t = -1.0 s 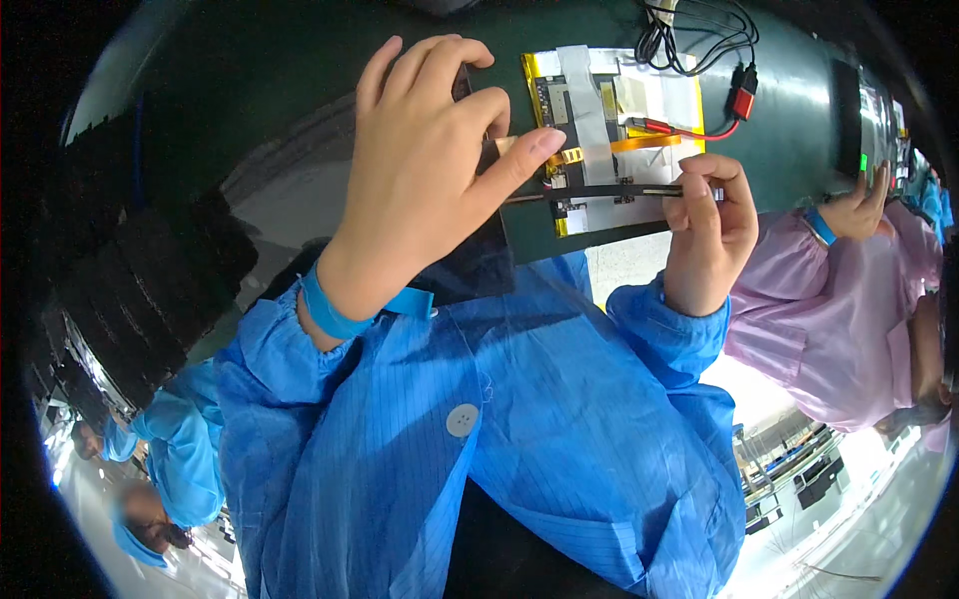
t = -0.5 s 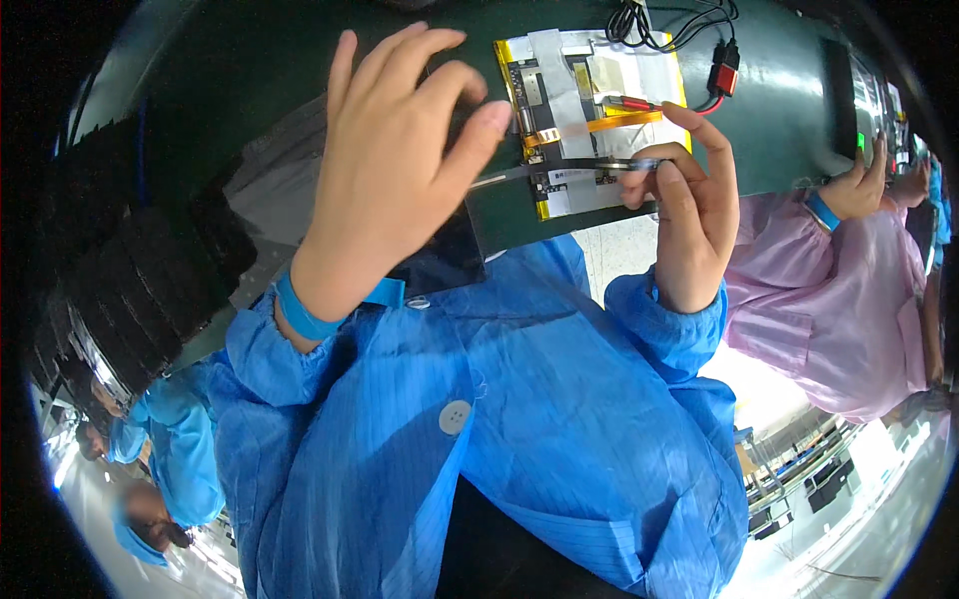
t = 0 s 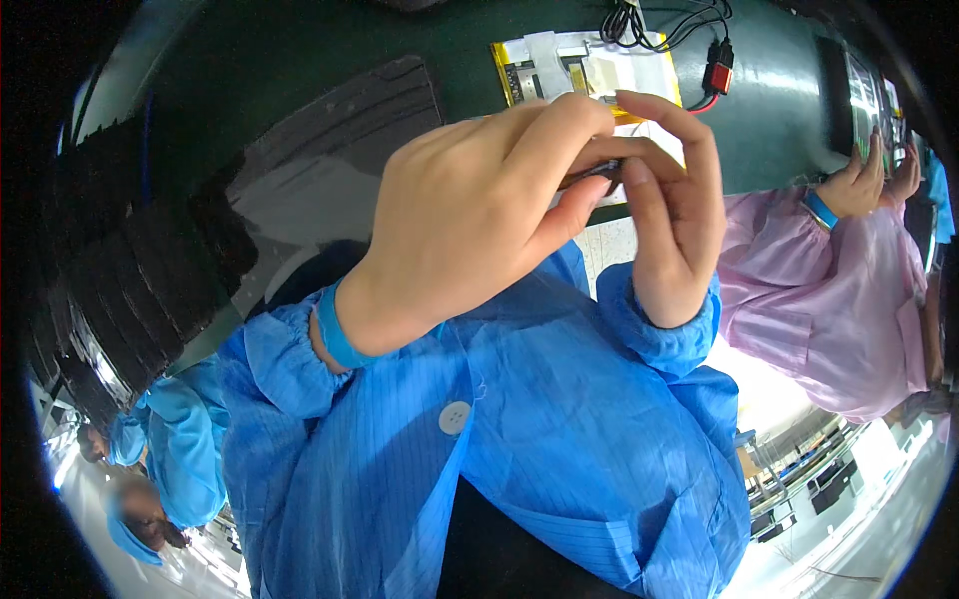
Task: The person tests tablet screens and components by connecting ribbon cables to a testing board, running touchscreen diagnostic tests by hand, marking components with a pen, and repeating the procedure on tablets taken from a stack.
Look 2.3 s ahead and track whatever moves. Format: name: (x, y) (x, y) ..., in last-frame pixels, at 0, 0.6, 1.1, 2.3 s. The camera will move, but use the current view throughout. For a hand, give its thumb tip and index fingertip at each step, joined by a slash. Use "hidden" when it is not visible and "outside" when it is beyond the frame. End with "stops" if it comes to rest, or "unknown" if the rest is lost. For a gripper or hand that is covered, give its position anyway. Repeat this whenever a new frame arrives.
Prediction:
black metal tweezers: (593, 174) (505, 140) (492, 143) (457, 160)
left hand: (579, 184)/(599, 146) (496, 138)/(491, 133) (487, 143)/(479, 138) (455, 160)/(445, 152)
right hand: (633, 166)/(630, 98) (613, 134)/(613, 92) (556, 161)/(542, 131) (527, 189)/(499, 151)

